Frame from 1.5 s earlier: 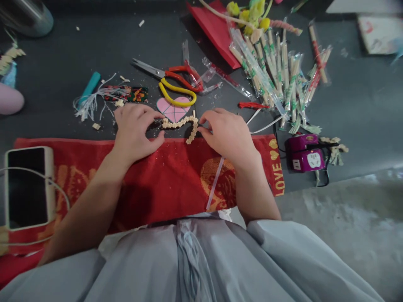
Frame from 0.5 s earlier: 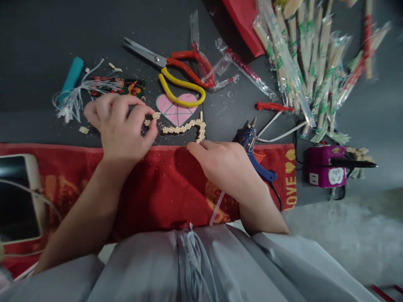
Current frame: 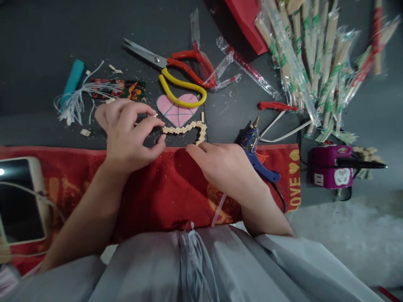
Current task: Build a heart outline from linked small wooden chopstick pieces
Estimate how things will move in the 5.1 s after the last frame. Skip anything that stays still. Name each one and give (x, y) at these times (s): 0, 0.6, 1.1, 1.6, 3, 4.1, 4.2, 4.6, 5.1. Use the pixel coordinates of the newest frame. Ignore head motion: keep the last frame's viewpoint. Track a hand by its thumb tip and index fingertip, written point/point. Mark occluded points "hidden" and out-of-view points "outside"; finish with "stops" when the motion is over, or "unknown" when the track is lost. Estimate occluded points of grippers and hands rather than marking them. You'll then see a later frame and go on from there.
right hand: (203, 153)/(196, 159) (202, 160)/(191, 153) (201, 150)/(186, 131) stops

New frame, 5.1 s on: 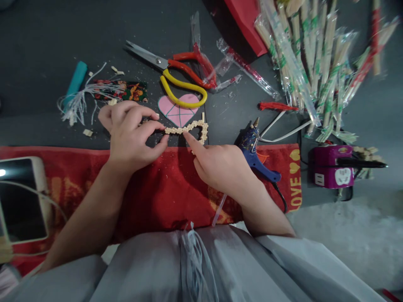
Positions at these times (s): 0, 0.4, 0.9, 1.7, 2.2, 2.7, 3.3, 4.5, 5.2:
left hand: (165, 132)/(163, 131) (162, 134)/(161, 133) (162, 133)/(161, 132) (168, 140)/(168, 140) (171, 143)/(175, 142) (173, 143)/(178, 134) (175, 145)/(179, 134) (169, 142)/(171, 138) (167, 142)/(157, 136)
right hand: (198, 154)/(185, 131) (199, 156)/(184, 134) (201, 157)/(184, 135) (202, 153)/(184, 136) (200, 153)/(182, 136) (201, 153)/(186, 136) (201, 153)/(186, 136) (202, 153)/(186, 135) (206, 150)/(193, 128)

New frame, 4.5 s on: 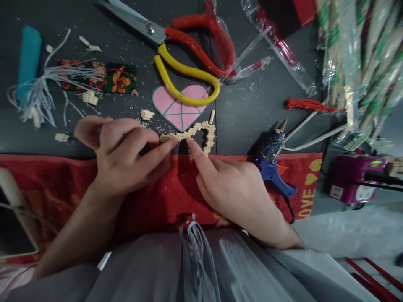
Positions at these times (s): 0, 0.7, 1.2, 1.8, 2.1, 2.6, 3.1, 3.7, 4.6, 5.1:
curved chain of small wooden pieces: (194, 130) (192, 131) (191, 131) (190, 131) (191, 131) (192, 130) (193, 129) (197, 141) stops
left hand: (168, 149)/(170, 147) (165, 150)/(152, 144) (161, 142)/(157, 133) (160, 141)/(163, 135) (166, 141)/(166, 133) (164, 141)/(170, 133) (168, 141)/(169, 131) (169, 148)/(169, 139) (174, 148)/(169, 137) (175, 161)/(180, 152)
right hand: (208, 165)/(189, 141) (212, 160)/(197, 131) (210, 163)/(194, 131) (210, 162)/(193, 130) (210, 163)/(195, 131) (209, 165)/(193, 140) (218, 158)/(204, 155) (219, 173)/(199, 157) (211, 171)/(190, 145) (210, 172)/(189, 144)

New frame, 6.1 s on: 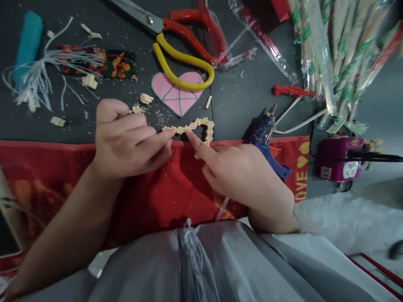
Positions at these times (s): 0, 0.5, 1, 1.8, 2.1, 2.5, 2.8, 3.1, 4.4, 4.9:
curved chain of small wooden pieces: (195, 124) (195, 124) (195, 124) (195, 124) (195, 125) (187, 129) (180, 131) stops
left hand: (169, 142)/(175, 135) (166, 143)/(177, 135) (164, 140)/(169, 136) (161, 140)/(168, 139) (163, 137)/(160, 126) (168, 134)/(162, 125) (167, 136)/(161, 127) (168, 137)/(164, 129) stops
right hand: (208, 159)/(185, 132) (213, 155)/(192, 129) (215, 155)/(191, 130) (215, 155)/(192, 129) (211, 153)/(192, 128) (191, 134)/(190, 127) (176, 132)/(177, 127) (173, 127)/(174, 132) (177, 128)/(178, 132) (179, 129)/(179, 134)

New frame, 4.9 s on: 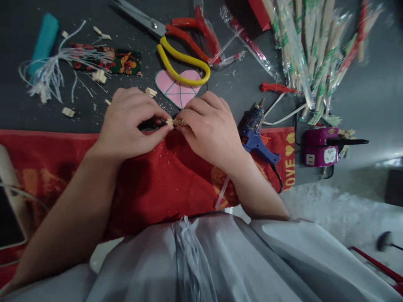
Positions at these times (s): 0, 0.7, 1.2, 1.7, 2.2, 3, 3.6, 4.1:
left hand: (173, 125)/(167, 121) (169, 124)/(171, 120) (170, 122)/(172, 122) (168, 122)/(172, 123) (166, 122)/(173, 118) (171, 123)/(169, 113) (170, 122)/(167, 114) (172, 126)/(168, 117)

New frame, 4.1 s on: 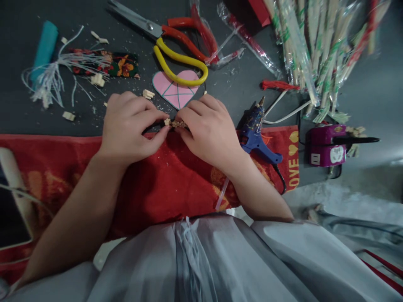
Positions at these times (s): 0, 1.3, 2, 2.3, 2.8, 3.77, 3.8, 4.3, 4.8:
curved chain of small wooden pieces: (180, 124) (197, 122) (198, 125) (200, 124) (199, 123) (198, 122) (198, 122) (196, 122) (192, 121)
blue hot glue gun: (254, 130) (254, 130) (254, 130) (254, 130) (254, 130) (255, 131) (256, 131) (254, 138) (246, 138)
left hand: (170, 127)/(166, 118) (172, 132)/(169, 125) (177, 131)/(175, 126) (178, 128)/(175, 124) (177, 126)/(174, 120) (177, 126)/(177, 116) (177, 126)/(177, 116) (176, 124)/(173, 117) (176, 125)/(173, 121)
right hand: (179, 120)/(178, 125) (169, 123)/(169, 130) (174, 122)/(174, 131) (178, 120)/(174, 128) (181, 116)/(177, 126) (261, 151)/(260, 134) (261, 152)/(260, 133) (238, 170)/(238, 164) unknown

